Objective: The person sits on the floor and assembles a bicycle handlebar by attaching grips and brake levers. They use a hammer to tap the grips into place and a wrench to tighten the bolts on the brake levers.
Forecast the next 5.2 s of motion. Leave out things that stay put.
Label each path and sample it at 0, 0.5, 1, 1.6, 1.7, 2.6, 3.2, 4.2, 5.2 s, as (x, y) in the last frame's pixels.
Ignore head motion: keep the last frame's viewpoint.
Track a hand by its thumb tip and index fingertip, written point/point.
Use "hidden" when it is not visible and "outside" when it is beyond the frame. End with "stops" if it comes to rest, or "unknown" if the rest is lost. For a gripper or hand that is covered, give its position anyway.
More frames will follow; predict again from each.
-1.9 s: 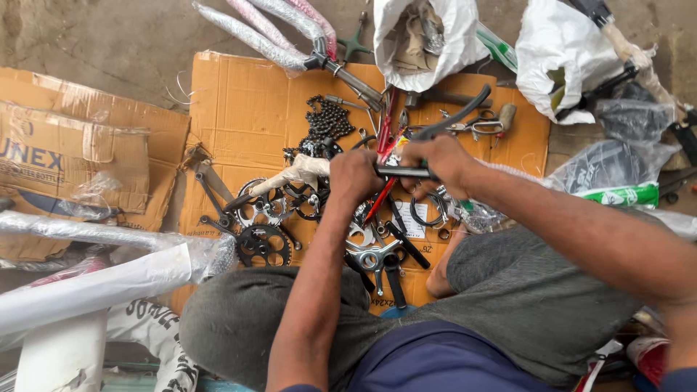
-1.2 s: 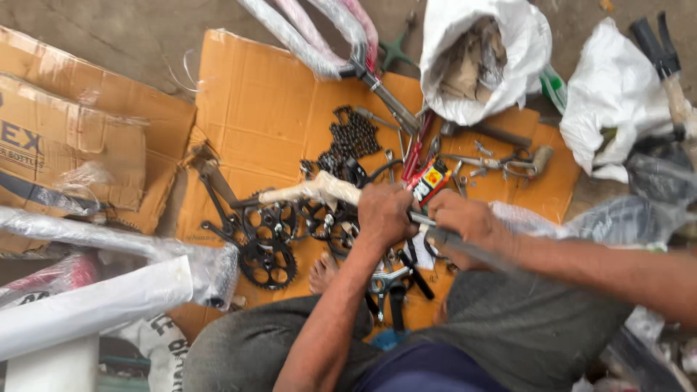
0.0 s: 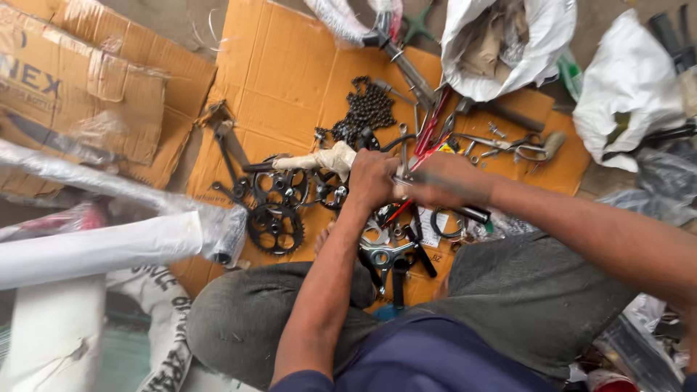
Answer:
paper-wrapped handlebar: (335, 159) (336, 146) (354, 162) (339, 163) (333, 164) (337, 177) (340, 189) (340, 188) (341, 179)
black brake lever: (427, 181) (412, 145) (458, 161) (419, 140) (409, 138) (404, 155) (406, 154) (407, 166) (407, 166)
black rubber grip: (399, 285) (399, 285) (399, 285) (382, 297) (382, 301) (402, 277) (500, 258) (526, 224) (531, 215)
left hand: (402, 172)/(398, 167) (393, 159)/(392, 154) (428, 179)/(426, 176) (399, 172)/(398, 171) (392, 170)/(391, 170) (413, 184)/(400, 184) (428, 185)/(409, 178) (415, 195)/(406, 188) (407, 199)/(407, 180)
right hand: (401, 185)/(405, 182) (389, 168)/(403, 160) (402, 263)/(408, 255) (375, 293)/(395, 283) (378, 296)/(401, 288) (397, 270)/(406, 261) (509, 273)/(496, 258) (525, 243)/(538, 221) (532, 203)/(523, 208)

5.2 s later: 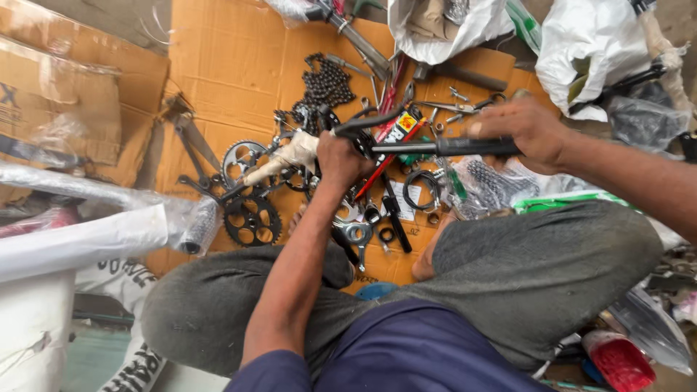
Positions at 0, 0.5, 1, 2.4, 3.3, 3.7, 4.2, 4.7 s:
paper-wrapped handlebar: (302, 149) (296, 154) (296, 158) (292, 148) (292, 140) (293, 139) (286, 139) (278, 129)
black brake lever: (363, 126) (358, 125) (355, 114) (345, 97) (335, 86) (339, 87) (344, 93) (328, 73)
black rubber grip: (477, 146) (453, 150) (467, 132) (467, 102) (437, 91) (440, 94) (464, 102) (450, 72)
red Ranger packet: (389, 150) (389, 150) (389, 150) (389, 150) (389, 150) (389, 150) (381, 143) (405, 146)
left hand: (368, 159)/(364, 140) (364, 154)/(359, 139) (372, 145)/(358, 134) (364, 131)/(346, 131) (352, 120)/(328, 130) (356, 122)/(337, 129) (353, 131)/(332, 136) (346, 116)/(330, 113)
right hand: (473, 131)/(468, 139) (455, 155)/(448, 135) (486, 95)/(474, 91) (381, 208)/(381, 209) (387, 215)/(388, 208) (440, 174)/(448, 161) (359, 181)/(348, 162) (389, 184)/(390, 181)

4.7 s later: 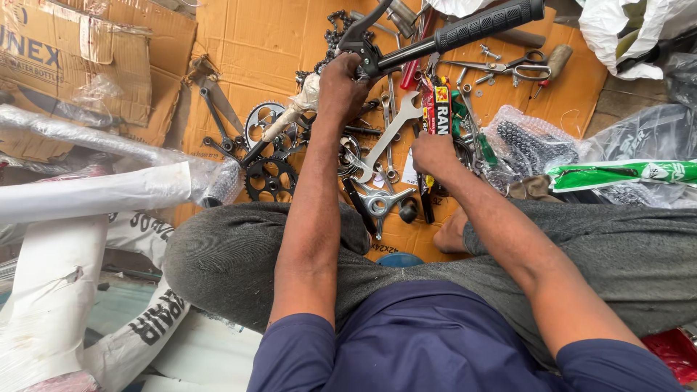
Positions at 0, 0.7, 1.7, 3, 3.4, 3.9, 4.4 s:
paper-wrapped handlebar: (310, 91) (307, 105) (295, 145) (302, 134) (298, 133) (293, 127) (309, 138)
black brake lever: (360, 33) (368, 53) (406, 46) (394, 46) (386, 46) (392, 42) (382, 47)
black rubber grip: (488, 23) (489, 57) (605, 71) (521, 65) (512, 61) (498, 74) (514, 38)
red Ranger packet: (439, 122) (438, 141) stops
large flat open-ended wrench: (387, 136) (387, 136) (653, 165) outside (660, 161) (597, 125) (597, 100)
left hand: (378, 78)/(361, 75) (373, 91)/(361, 95) (414, 123)/(390, 114) (397, 112)/(369, 108) (393, 109)/(365, 100) (397, 112)/(370, 103) (404, 106)/(389, 98)
right hand: (421, 157)/(422, 155) (384, 144)/(377, 140) (658, 152)/(627, 144) outside (653, 155)/(620, 139) (589, 128)/(585, 121) (567, 133)/(538, 142)

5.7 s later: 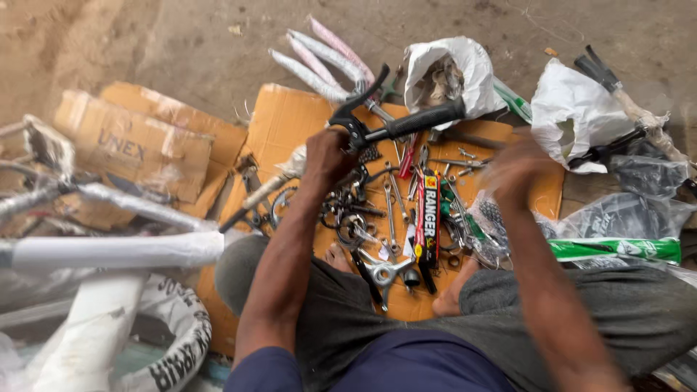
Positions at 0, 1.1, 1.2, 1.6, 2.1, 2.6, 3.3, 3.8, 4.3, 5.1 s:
paper-wrapped handlebar: (294, 163) (293, 173) (294, 174) (293, 173) (300, 182) (312, 177) (311, 180) (311, 191) (313, 184) (327, 203)
black brake lever: (352, 110) (352, 127) (353, 127) (356, 131) (365, 140) (386, 152) (377, 152) (378, 157) (382, 152) (382, 148)
black rubber grip: (426, 119) (395, 149) (408, 144) (406, 149) (416, 157) (425, 171) (414, 172) (414, 174) (412, 173) (408, 142)
large flat open-ended wrench: (514, 169) (456, 159) (533, 158) (581, 151) (460, 202) (448, 221) (446, 213) stops
left hand: (358, 148)/(344, 155) (356, 165)/(347, 162) (356, 163)/(346, 167) (350, 171)/(346, 166) (358, 176)/(357, 170) (367, 173)/(365, 179) (386, 183)/(364, 177) (391, 193)/(363, 190) (390, 188)/(366, 184) (381, 178)/(375, 174)
right hand: (544, 143)/(524, 150) (510, 148)/(501, 144) (510, 144)/(502, 141) (555, 148)/(539, 144) (444, 203)/(448, 196) (448, 179)/(445, 192) (420, 165)/(428, 170) (420, 165)/(428, 170) (419, 163)/(425, 168) (443, 206)/(445, 203)

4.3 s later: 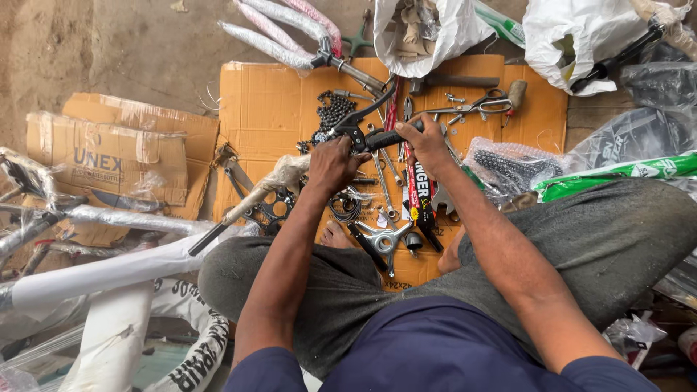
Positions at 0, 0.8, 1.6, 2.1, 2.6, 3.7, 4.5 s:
paper-wrapped handlebar: (289, 170) (309, 184) (326, 190) (330, 192) (332, 187) (332, 134) (339, 136)
black brake lever: (356, 119) (356, 112) (341, 104) stops
black rubber grip: (392, 136) (383, 100) (361, 84) (367, 88) (362, 91) (355, 89) (358, 94)
green-handled screwdriver: (467, 169) hidden (459, 159) (404, 151) (395, 148) (386, 144) (371, 152)
left hand: (371, 157)/(346, 157) (362, 145)/(354, 141) (354, 133)/(342, 119) (358, 130)/(346, 122) (359, 131)/(345, 126) (352, 129)/(338, 121) (350, 134)/(341, 128)
right hand: (397, 124)/(406, 128) (434, 160)/(436, 155) (463, 172)/(474, 161) (416, 170)/(416, 156) (416, 162)/(408, 150) (409, 147)/(412, 134) (412, 167)/(396, 153)

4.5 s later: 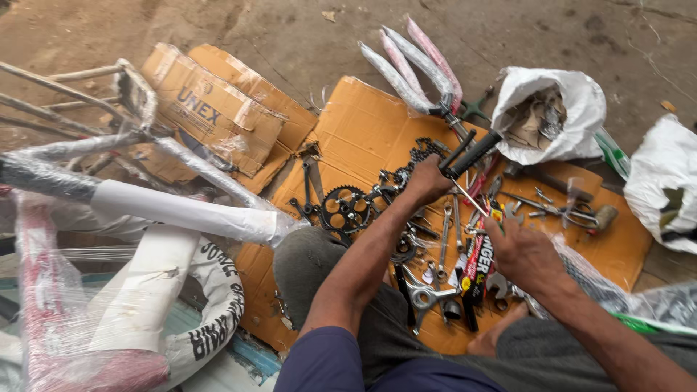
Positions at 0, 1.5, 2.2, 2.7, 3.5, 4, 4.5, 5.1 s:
paper-wrapped handlebar: (436, 180) (409, 201) (420, 187) (388, 204) (425, 210) (403, 210) (421, 195) (422, 198)
black brake lever: (454, 156) (442, 147) (447, 154) (413, 103) (482, 265) (385, 148) (397, 135) (396, 139)
black rubber grip: (475, 152) (466, 147) (470, 155) (449, 90) (407, 141) (410, 142) (416, 126) (416, 132)
green-handled screwdriver: (482, 211) (481, 215) (464, 229) (412, 258) stops
black brake lever: hidden hidden hidden (443, 190) (443, 190) (443, 190) (436, 166) (574, 142)
left hand: (448, 182)/(441, 173) (443, 179)/(434, 165) (445, 183)/(435, 169) (430, 132)/(417, 124) (404, 128)/(383, 124) (474, 264)/(458, 257) (503, 233)/(500, 225) (487, 291)/(492, 273)
right hand: (500, 241)/(492, 222) (491, 224)/(491, 207) (471, 232)/(457, 224) (441, 255)/(445, 248) (482, 272)/(484, 251) (466, 233)/(469, 228) (432, 179)/(421, 175) (561, 156)/(557, 150)

